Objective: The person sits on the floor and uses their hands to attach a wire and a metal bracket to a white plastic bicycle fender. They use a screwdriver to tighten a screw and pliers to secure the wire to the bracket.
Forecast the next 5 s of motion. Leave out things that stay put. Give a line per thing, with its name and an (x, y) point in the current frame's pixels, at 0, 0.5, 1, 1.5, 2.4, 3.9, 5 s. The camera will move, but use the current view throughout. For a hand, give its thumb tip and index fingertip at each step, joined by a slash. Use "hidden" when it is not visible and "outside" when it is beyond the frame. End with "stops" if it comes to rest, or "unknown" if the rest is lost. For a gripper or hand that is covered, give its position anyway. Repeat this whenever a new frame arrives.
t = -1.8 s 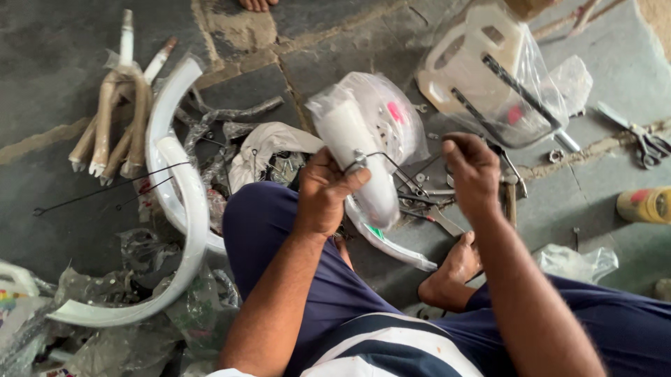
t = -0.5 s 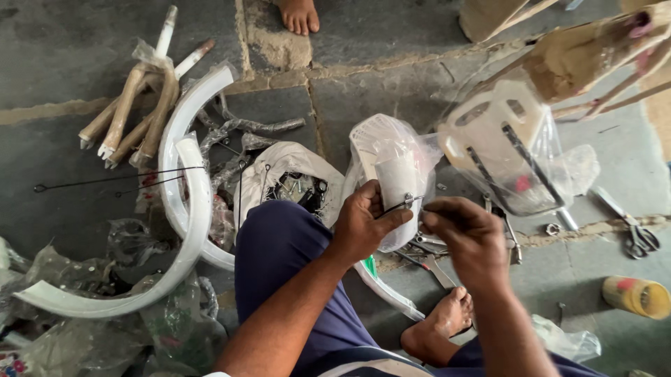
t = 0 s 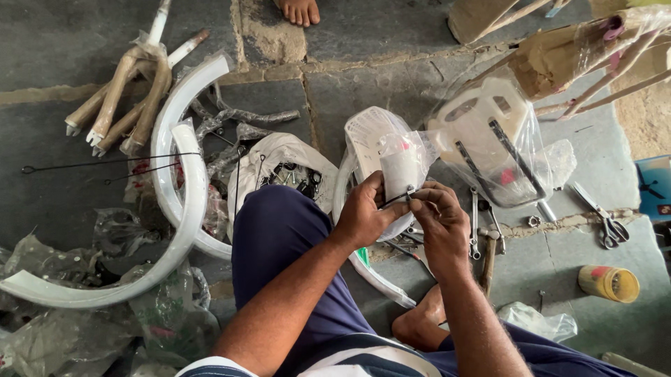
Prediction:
left hand: (413, 207)/(403, 185) (412, 208)/(405, 188) (413, 209)/(407, 186) (415, 211)/(410, 189) (416, 207)/(413, 190) (413, 206)/(415, 192) (412, 205)/(415, 197)
right hand: (414, 204)/(415, 198) (415, 201)/(424, 192) (411, 203)/(421, 197) (413, 204)/(421, 194) (414, 202)/(420, 198) (416, 209)/(420, 200) (414, 210)/(421, 211)

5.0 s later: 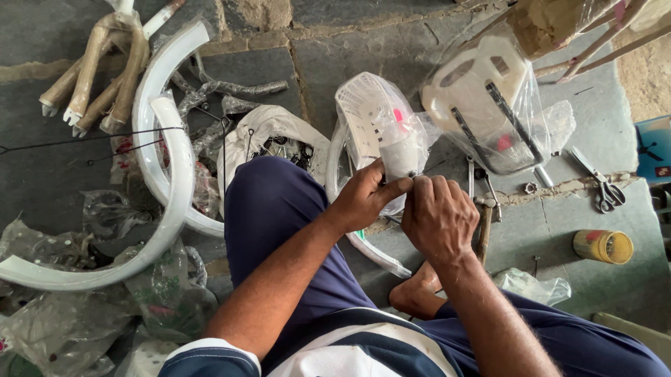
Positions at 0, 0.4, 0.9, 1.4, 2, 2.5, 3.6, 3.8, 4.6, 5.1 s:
white plastic bicycle fender with wire stay: (399, 164) (400, 162) (401, 162) (390, 177) (370, 157) (392, 162) (399, 175) (401, 173) (393, 177) (394, 178)
long green-handled screwdriver: (360, 234) (360, 234) (360, 234) (363, 232) (365, 231) (499, 291) (487, 282) (486, 281) (462, 283) (458, 291)
left hand: (409, 182)/(413, 174) (409, 179)/(411, 170) (407, 178)/(411, 174) (407, 203)/(402, 181) (387, 184)/(382, 164) (410, 180)/(406, 160) (411, 195)/(408, 170) (412, 195)/(409, 173) (406, 199)/(398, 178) (407, 198)/(399, 177)
right hand: (411, 187)/(419, 187) (411, 183)/(422, 195) (412, 190)/(421, 186) (416, 210)/(414, 203) (371, 253)/(363, 243) (543, 347)/(544, 308) (517, 342)/(526, 308) (522, 342)/(529, 311) (499, 341)/(514, 313) (495, 344)/(503, 319)

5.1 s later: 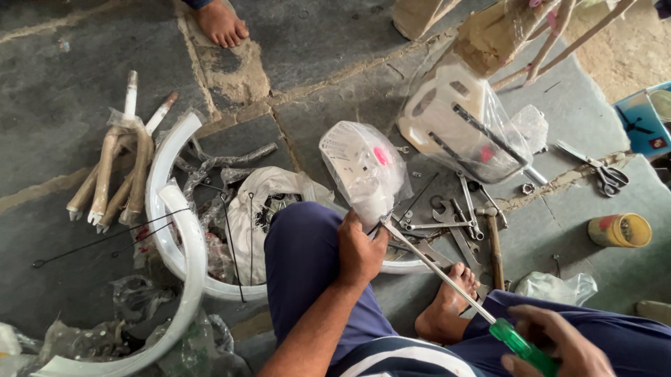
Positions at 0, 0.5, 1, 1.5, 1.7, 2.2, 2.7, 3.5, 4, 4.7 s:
white plastic bicycle fender with wire stay: (372, 205) (373, 206) (372, 207) (367, 207) (368, 211) (368, 204) (407, 222) (432, 235) (374, 249) (355, 262)
long green-handled screwdriver: (467, 297) (474, 306) (469, 300) (469, 292) (471, 303) (485, 264) (484, 189) (508, 194) (423, 181) (389, 180)
left hand: (388, 220)/(376, 203) (394, 220)/(382, 204) (394, 220)/(381, 204) (389, 222)/(376, 203) (388, 224)/(376, 204) (397, 218)/(381, 202) (445, 259)/(434, 229) (431, 277)/(463, 219) (372, 275)/(394, 226) (336, 293)/(331, 268)
right hand: (515, 344)/(519, 316) (518, 353)/(518, 319) (526, 339)/(525, 315) (523, 361)/(523, 323) (516, 353)/(521, 318) (525, 334)/(532, 299) (418, 264)/(447, 230) (439, 283)/(474, 243) (372, 277)/(405, 239) (362, 272)/(378, 244)

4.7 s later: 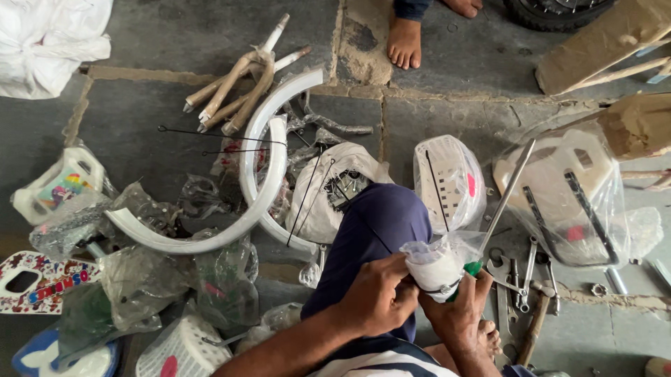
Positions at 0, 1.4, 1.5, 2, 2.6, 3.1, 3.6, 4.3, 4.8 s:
white plastic bicycle fender with wire stay: (435, 272) (458, 274) (464, 257) (439, 220) (435, 219) (439, 220) (436, 223) (434, 222) (430, 225)
long green-handled screwdriver: (497, 218) (499, 216) (508, 202) (490, 344) (491, 342) (485, 343) (483, 338) (470, 339) (461, 339)
left hand: (421, 288)/(427, 264) (470, 300)/(471, 271) (477, 285)/(480, 255) (450, 236)/(454, 218) (445, 233)/(449, 214) (446, 233)/(449, 218) (444, 236)/(448, 217) (444, 237)/(450, 220) (440, 239)/(446, 221)
right hand: (422, 286)/(455, 269) (440, 277)/(457, 259) (446, 280)/(465, 262) outside outside outside outside outside outside

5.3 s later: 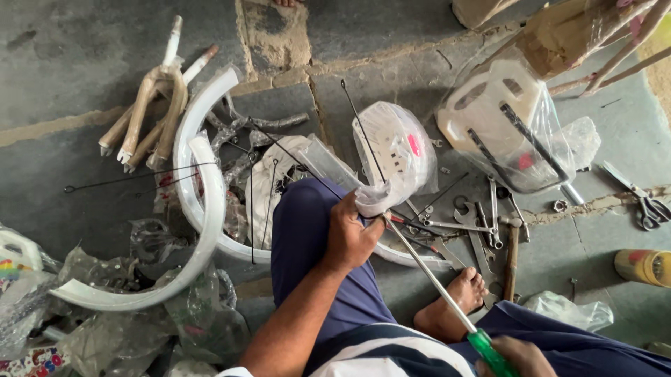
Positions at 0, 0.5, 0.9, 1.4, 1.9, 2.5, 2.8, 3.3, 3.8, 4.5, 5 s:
white plastic bicycle fender with wire stay: (371, 201) (369, 199) (372, 201) (373, 194) (375, 201) (374, 200) (369, 193) (374, 195) (377, 196) (375, 191) (404, 216)
long green-handled screwdriver: (446, 295) (438, 289) (443, 291) (443, 286) (443, 296) (444, 289) (443, 291) (448, 290) (445, 286) (458, 282) (464, 164)
left hand: (386, 211)/(385, 195) (385, 210)/(382, 195) (384, 212)/(384, 193) (386, 209)/(385, 190) (386, 211)/(388, 190) (383, 210)/(380, 189) (386, 208)/(382, 190) (382, 206)/(384, 188) (388, 209)/(388, 189) (390, 206)/(386, 185) (400, 244)/(411, 212)
right hand: (478, 359)/(492, 339) (475, 346)/(486, 327) (482, 351)/(486, 325) (486, 351)/(482, 333) (484, 345)/(479, 329) (482, 349)/(492, 336) (476, 349)/(491, 328) (482, 350)/(495, 335) (486, 338)/(493, 318) (484, 355)/(497, 313) (385, 235)/(418, 207)

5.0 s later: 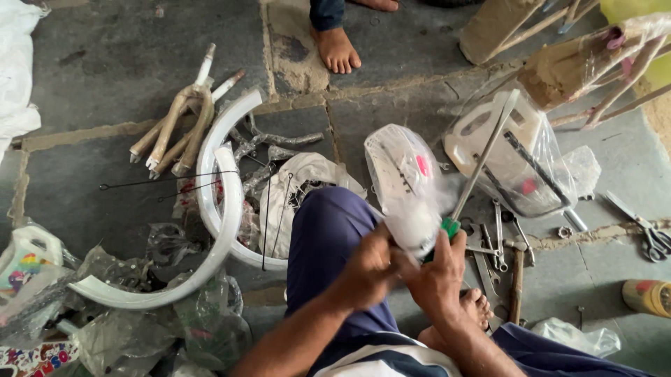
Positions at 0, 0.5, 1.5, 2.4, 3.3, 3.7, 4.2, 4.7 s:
white plastic bicycle fender with wire stay: (413, 228) (476, 269) (434, 258) (440, 222) (450, 220) (438, 217) (448, 240) (459, 255)
long green-handled screwdriver: (470, 183) (534, 187) (495, 183) (491, 180) (535, 183) (490, 233) (474, 181) (472, 202)
left hand: (409, 249)/(420, 224) (434, 289)/(439, 236) (421, 292)/(450, 228) (451, 262)/(436, 228) (450, 246)/(432, 214) (426, 241)/(428, 205) (429, 260)/(444, 226) (439, 274)/(457, 226)
right hand: (395, 249)/(426, 223) (428, 275)/(447, 255) (424, 290)/(453, 252) (420, 266)/(449, 242) (415, 249)/(451, 247) (447, 263)/(458, 243) (453, 275)/(448, 276) (452, 287)/(451, 288)

